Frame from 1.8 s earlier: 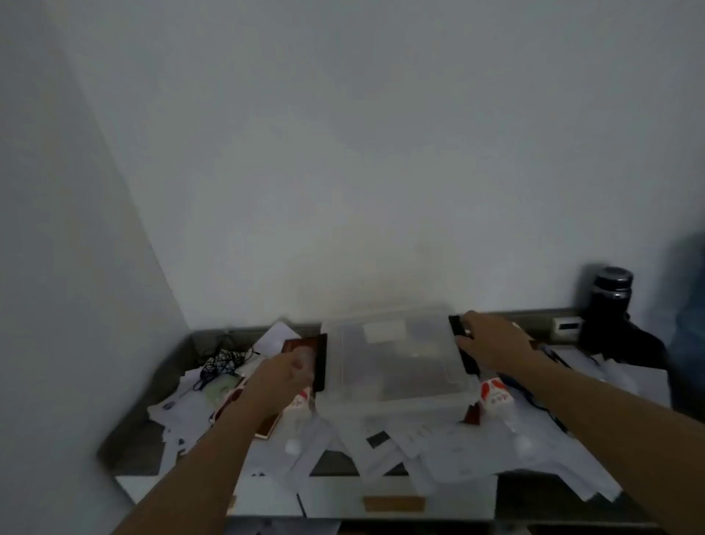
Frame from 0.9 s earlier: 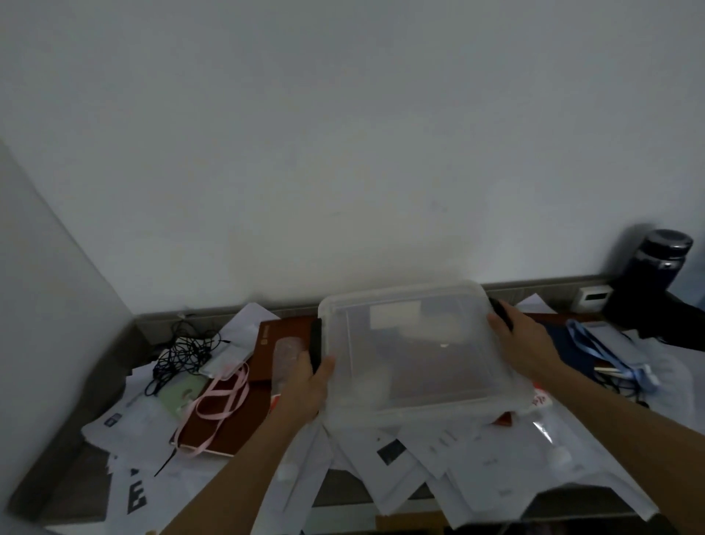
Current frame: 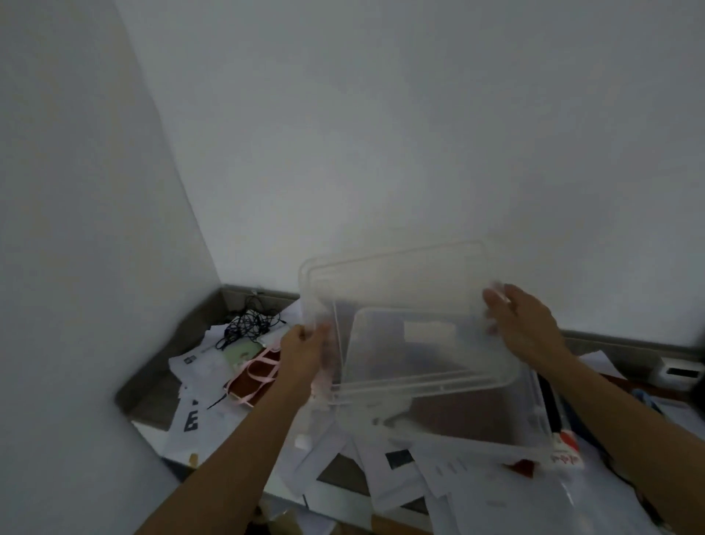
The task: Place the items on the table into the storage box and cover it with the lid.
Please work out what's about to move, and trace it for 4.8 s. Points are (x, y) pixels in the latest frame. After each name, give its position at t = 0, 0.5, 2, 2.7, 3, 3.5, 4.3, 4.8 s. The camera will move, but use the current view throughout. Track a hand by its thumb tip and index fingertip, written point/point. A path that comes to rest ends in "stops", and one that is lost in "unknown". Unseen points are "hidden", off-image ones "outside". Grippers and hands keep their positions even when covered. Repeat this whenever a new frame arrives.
clear plastic box lid: (405, 318) (245, 339) (203, 334) (221, 338) stops
badge with pink lanyard: (270, 344) (270, 344) (282, 287) (420, 219) (462, 294) (475, 394) (474, 440) (474, 440)
left hand: (326, 324)/(326, 336) (190, 378)/(200, 385) (238, 368)/(222, 349) (297, 270)/(312, 274) (341, 205)/(366, 205) (404, 357)/(407, 352) (444, 337)/(450, 332) (577, 378)/(581, 374)
right hand: (487, 289)/(493, 289) (320, 301)/(321, 295) (285, 274)/(287, 276) (416, 212)/(404, 216) (466, 279)/(462, 284) (474, 373)/(472, 371) (520, 317)/(516, 312) (691, 412)/(689, 406)

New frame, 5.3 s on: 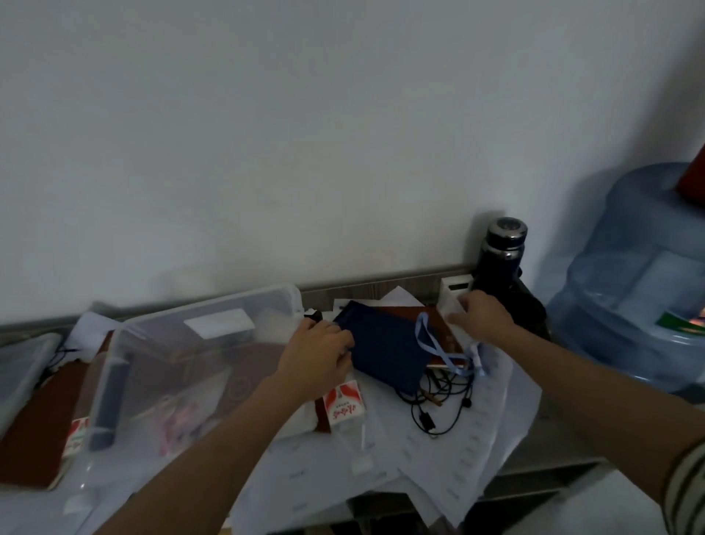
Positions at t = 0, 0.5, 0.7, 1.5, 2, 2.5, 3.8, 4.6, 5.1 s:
clear plastic box lid: (22, 375) (22, 375) (22, 375) (22, 375) (22, 375) (22, 375) outside outside (106, 391)
badge with light blue lanyard: (460, 325) (377, 231) (344, 205) (268, 302) (268, 397) (279, 414) hidden (279, 401) (279, 401)
left hand: (352, 346)/(354, 343) (335, 289)/(352, 290) (311, 280)/(353, 294) (54, 291)/(62, 298) (170, 382)/(172, 392) (188, 422)/(191, 422) outside outside (53, 391)/(74, 394)
right hand: (446, 317)/(455, 310) (389, 207)/(377, 200) (364, 188)/(353, 179) (285, 284)/(278, 274) (269, 369)/(266, 363) (286, 378)/(288, 373) (1, 376)/(19, 376) (43, 292)/(63, 294) (236, 303)/(259, 295)

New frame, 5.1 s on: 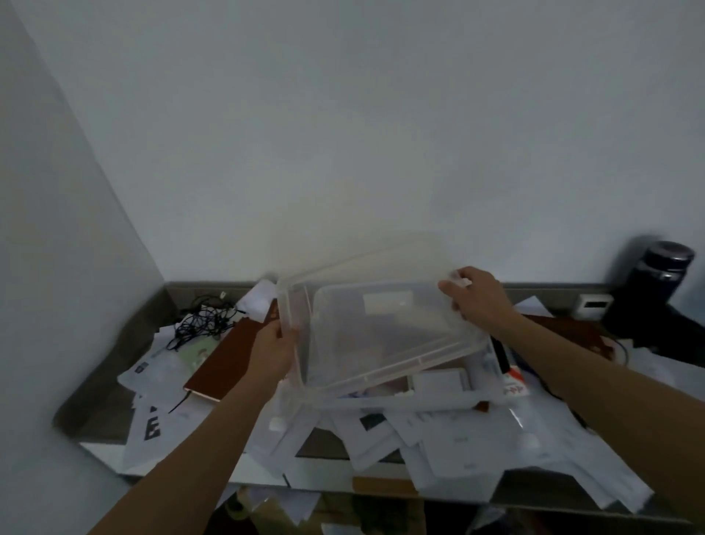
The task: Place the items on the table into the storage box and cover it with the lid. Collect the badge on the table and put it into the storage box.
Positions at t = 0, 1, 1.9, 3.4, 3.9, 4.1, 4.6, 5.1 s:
clear plastic box lid: (380, 322) (402, 325) (399, 319) (411, 273) (384, 253) (391, 257) (397, 250) (397, 250)
left hand: (291, 327)/(299, 333) (330, 312)/(324, 317) (332, 300)/(316, 291) (351, 304)/(355, 293) (342, 252)/(337, 238) (360, 266)/(348, 233) (366, 266)/(357, 248) (454, 288)/(449, 287)
right hand: (441, 279)/(450, 278) (469, 320)/(479, 334) (468, 297)/(488, 292) (472, 258)/(471, 262) (442, 231)/(450, 240) (450, 234)/(460, 245) (481, 254)/(488, 259) (559, 307)/(563, 311)

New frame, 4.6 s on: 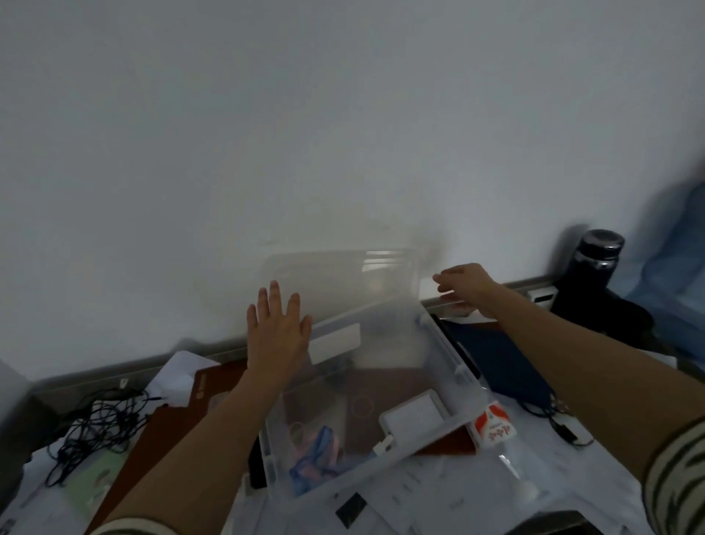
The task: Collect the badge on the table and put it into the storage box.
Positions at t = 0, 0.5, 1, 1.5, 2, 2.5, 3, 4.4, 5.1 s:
left hand: (307, 317)/(291, 295) (418, 338)/(411, 334) outside outside unknown
right hand: (433, 277)/(440, 278) (531, 332)/(533, 332) outside unknown

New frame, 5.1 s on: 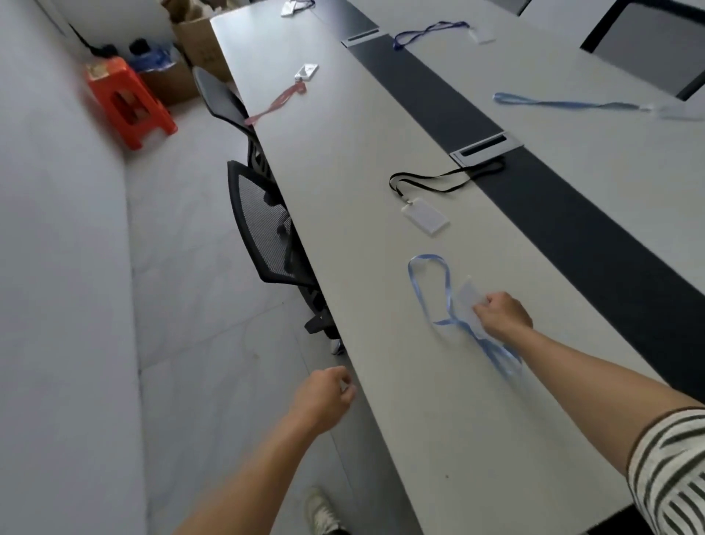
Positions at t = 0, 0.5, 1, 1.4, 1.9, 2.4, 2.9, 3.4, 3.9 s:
badge with light blue lanyard: (471, 306) (302, 268) (166, 175) (188, 185) (232, 166) (292, 182) (302, 196) (268, 196) (181, 184)
badge with black lanyard: (425, 216) (425, 216) (425, 216) (425, 216) (425, 216) (425, 216) (421, 222) (379, 211) (226, 108)
left hand: (352, 382)/(350, 382) (205, 363)/(209, 366) (143, 249)/(160, 248) (126, 167)/(137, 169) (204, 123)/(201, 123) (283, 133)/(288, 135) (309, 147)/(312, 153) (268, 144)/(272, 151) (162, 129)/(170, 139)
right hand: (478, 305)/(480, 316) (279, 275)/(287, 228) (154, 166)/(161, 149) (180, 162)/(183, 159) (222, 149)/(229, 153) (369, 176)/(371, 177) (426, 208)/(438, 211) (384, 195)/(392, 199) (226, 96)/(229, 104)

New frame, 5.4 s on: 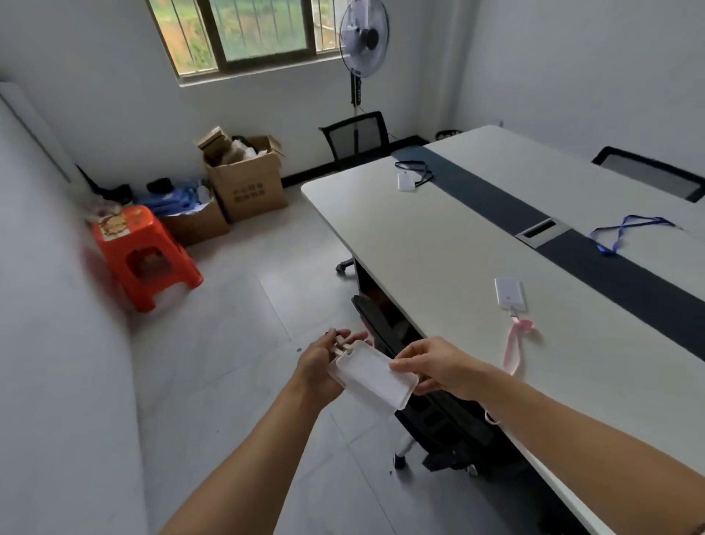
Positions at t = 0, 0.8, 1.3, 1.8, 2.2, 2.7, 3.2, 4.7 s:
badge with light blue lanyard: (361, 388) (434, 310) (425, 313) (362, 310) (272, 303) (243, 237) (243, 192) (333, 167)
badge with black lanyard: (377, 375) (444, 299) (433, 302) (366, 297) (268, 291) (240, 225) (240, 181) (334, 156)
badge with pink lanyard: (510, 293) (510, 293) (498, 290) (398, 235) (274, 213) (258, 218) (249, 189) (335, 170)
left hand: (334, 332)/(348, 337) (423, 272)/(428, 276) (411, 280)/(417, 284) (351, 273)/(355, 279) (261, 259)/(277, 263) (221, 206)/(232, 204) (230, 168)/(235, 172) (338, 153)/(338, 155)
right hand: (387, 366)/(392, 369) (516, 298)/(520, 302) (496, 290)/(511, 282) (401, 231)/(403, 214) (290, 202)/(290, 203) (269, 208)/(270, 210) (258, 182)/(260, 192) (401, 176)/(403, 178)

